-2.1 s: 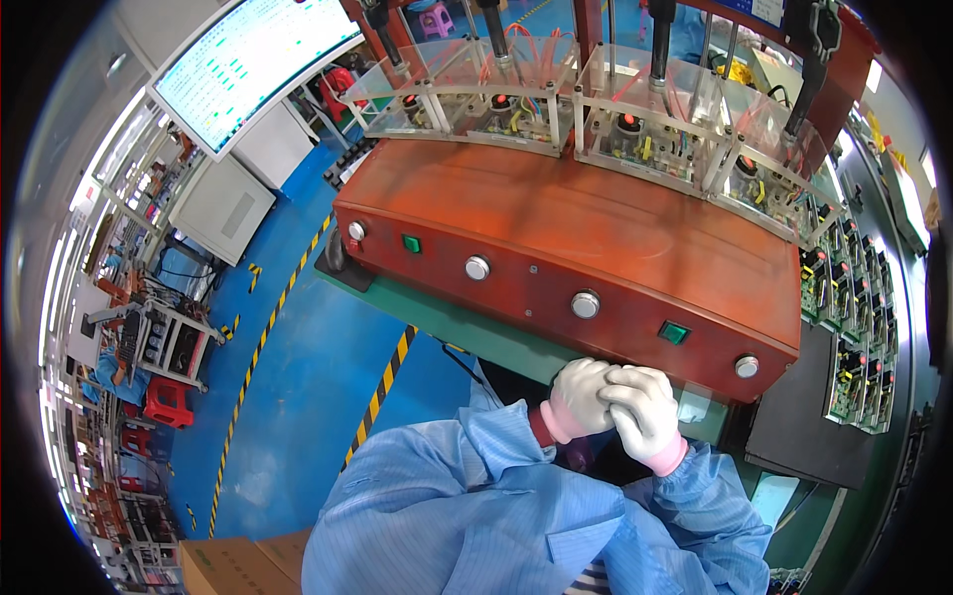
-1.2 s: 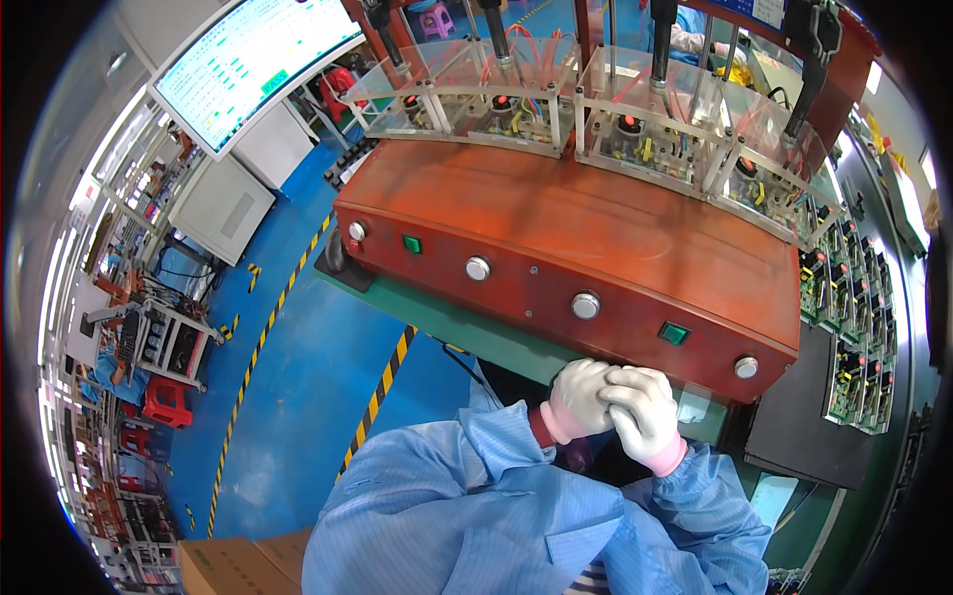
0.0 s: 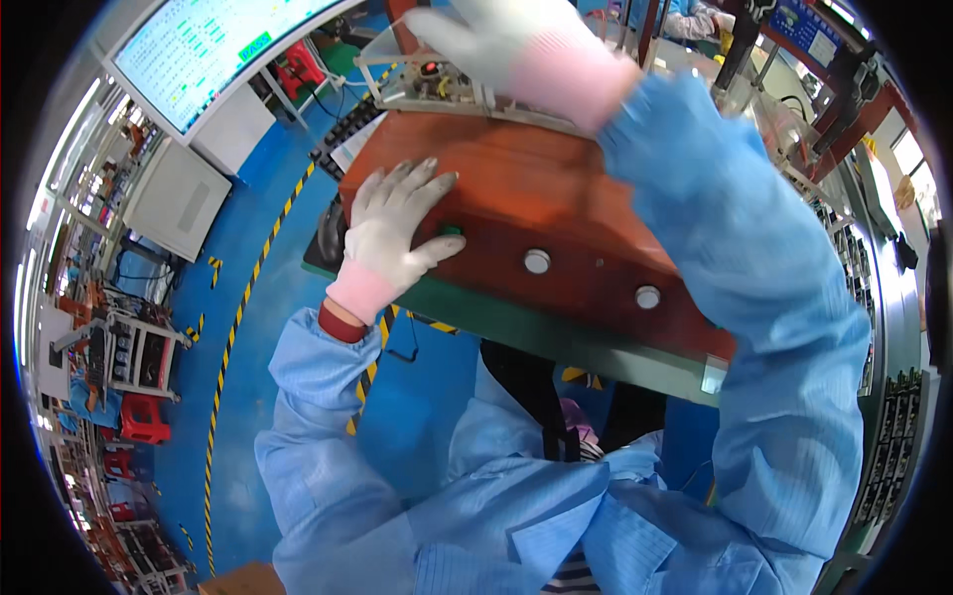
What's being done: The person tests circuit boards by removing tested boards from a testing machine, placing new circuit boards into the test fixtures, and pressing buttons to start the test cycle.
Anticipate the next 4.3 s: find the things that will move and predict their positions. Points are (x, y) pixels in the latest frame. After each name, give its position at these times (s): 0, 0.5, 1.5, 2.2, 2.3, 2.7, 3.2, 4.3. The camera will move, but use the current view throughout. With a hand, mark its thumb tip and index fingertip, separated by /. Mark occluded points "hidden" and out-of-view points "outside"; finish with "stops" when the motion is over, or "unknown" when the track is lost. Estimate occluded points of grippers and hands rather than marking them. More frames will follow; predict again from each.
green circuit board with metal frame: (441, 83) (441, 83) hidden (863, 428) (842, 469) (788, 509) (783, 503) hidden
green circuit board with metal frame: hidden hidden hidden (859, 374) (859, 374) (859, 374) (859, 374) (504, 185)
left hand: (473, 247)/(459, 184) (459, 237)/(445, 180) (472, 238)/(466, 200) (562, 355)/(576, 330) (585, 367)/(596, 344) (631, 415)/(627, 405) (652, 416)/(647, 409) (445, 212)/(442, 177)
right hand: (424, 23)/outside outside (430, 181)/(470, 165) (867, 423)/(873, 431) (852, 457)/(851, 471) (804, 488)/(804, 505) (873, 410)/(870, 409) (545, 162)/(555, 157)

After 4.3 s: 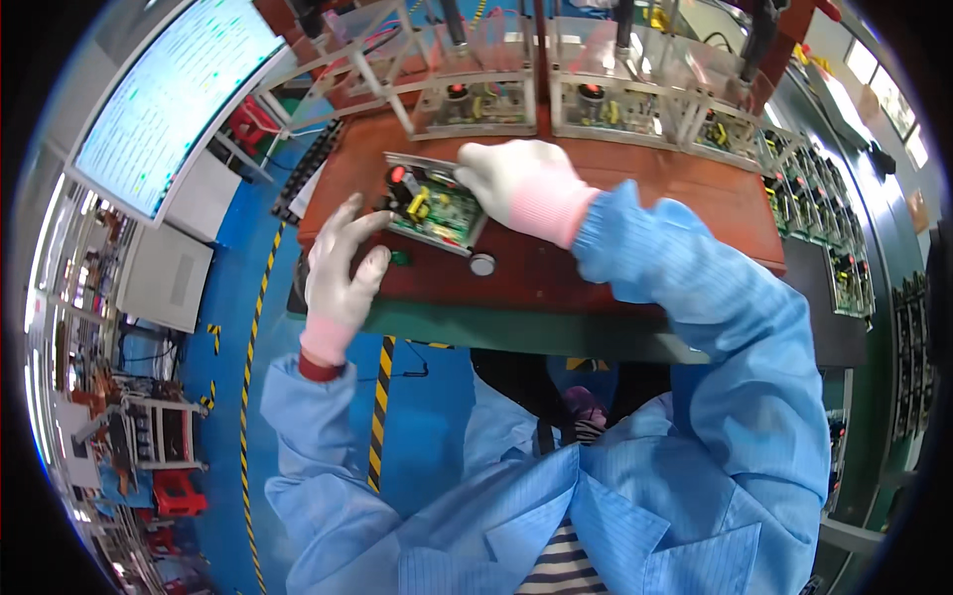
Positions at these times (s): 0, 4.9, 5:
green circuit board with metal frame: (433, 205) (344, 111) (344, 111)
left hand: (385, 246)/(377, 214) (383, 182)/(349, 177) (331, 169)/(323, 159)
right hand: (465, 173)/(475, 165) (377, 311)/(360, 273) (420, 327)/(398, 291)

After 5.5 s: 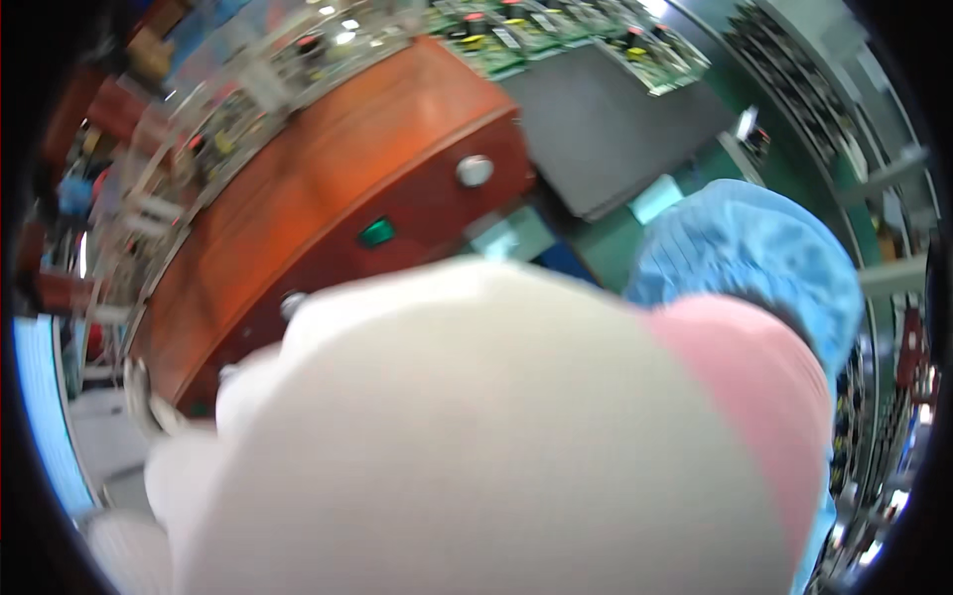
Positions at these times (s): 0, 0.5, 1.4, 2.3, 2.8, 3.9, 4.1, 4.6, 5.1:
left hand: (194, 383)/(178, 349) (469, 309)/(465, 297) (462, 317)/(440, 291) (459, 304)/(446, 301) stops
right hand: (393, 346)/(368, 340) (567, 298)/(549, 295) (439, 357)/(425, 350) (442, 355)/(425, 349) (440, 357)/(426, 351) (443, 355)/(429, 351) stops

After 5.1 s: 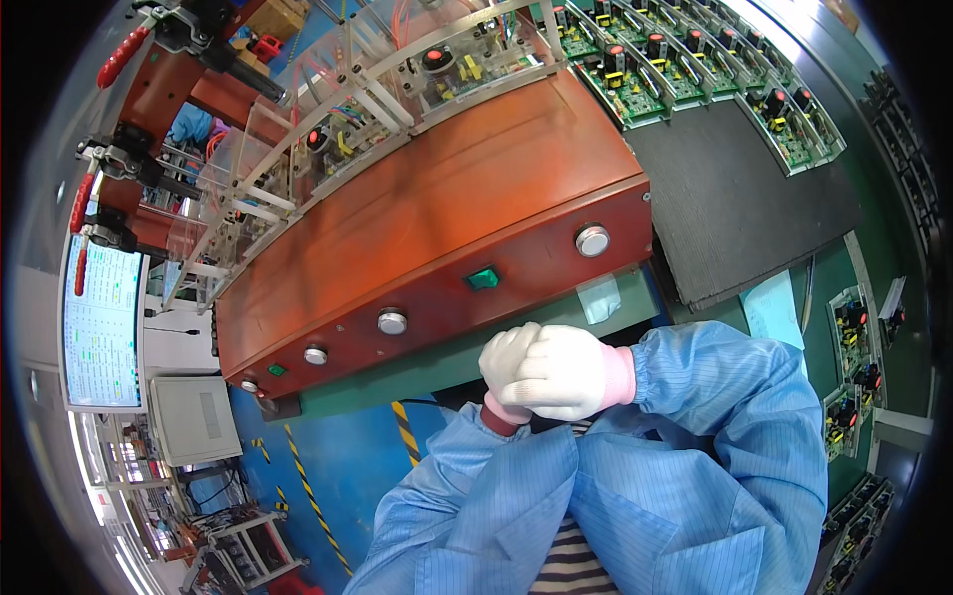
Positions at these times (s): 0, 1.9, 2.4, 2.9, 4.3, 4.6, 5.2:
left hand: (555, 346)/(540, 337) (557, 348)/(543, 336) (555, 347)/(542, 337) (562, 345)/(552, 331) (565, 345)/(557, 330) (567, 356)/(557, 336) (502, 347)/(490, 352)
right hand: (518, 402)/(511, 392) (516, 400)/(509, 393) (518, 401)/(508, 392) (520, 405)/(510, 391) (535, 385)/(518, 383) (526, 391)/(508, 385) (513, 396)/(500, 391)

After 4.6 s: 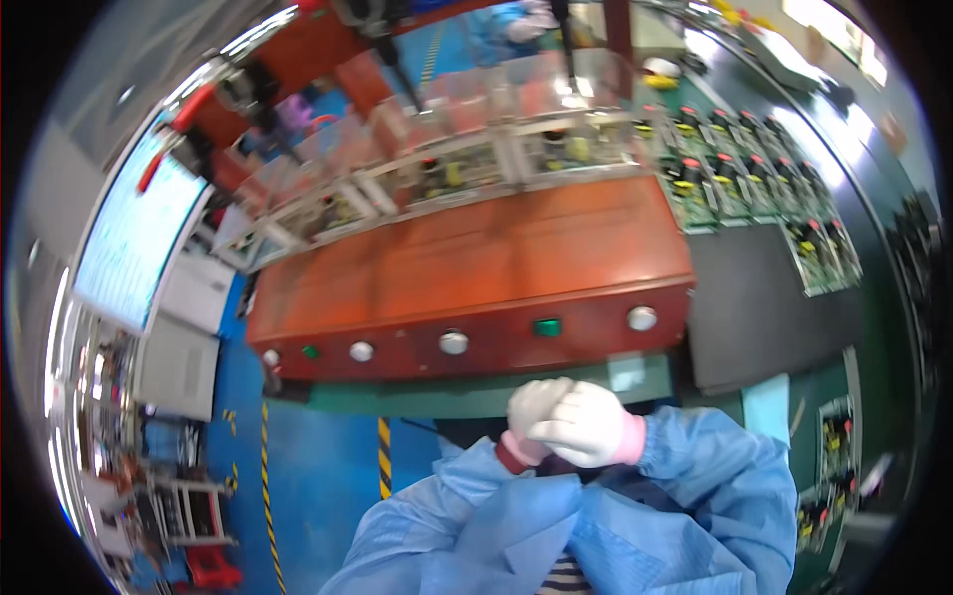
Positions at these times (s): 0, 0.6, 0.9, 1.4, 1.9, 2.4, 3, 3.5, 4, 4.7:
left hand: (584, 417)/(579, 399) (532, 394)/(521, 396) (524, 406)/(512, 404) (512, 467)/(501, 474) (546, 499)/(562, 503) (597, 446)/(606, 425) (589, 414)/(581, 388) (589, 411)/(585, 387) (594, 431)/(580, 388) (594, 413)/(579, 389)
right hand: (547, 437)/(533, 427) (536, 437)/(525, 430) (524, 436)/(515, 431) (524, 435)/(516, 431) (532, 439)/(521, 432) (542, 440)/(528, 433) (553, 431)/(537, 429) (555, 430)/(538, 428) unknown

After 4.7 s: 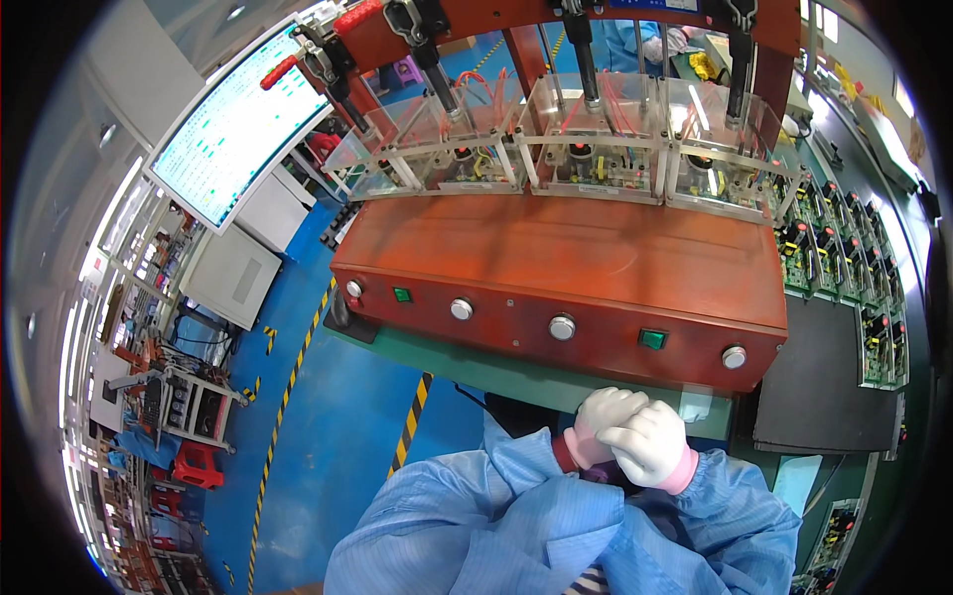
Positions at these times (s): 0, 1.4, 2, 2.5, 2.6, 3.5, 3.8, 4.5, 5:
left hand: (647, 434)/(640, 407) (627, 430)/(626, 427) (602, 424)/(599, 426) (644, 430)/(637, 410) (645, 432)/(638, 410) (607, 427)/(603, 429) (614, 427)/(610, 428) (627, 431)/(624, 428) (636, 435)/(635, 428)

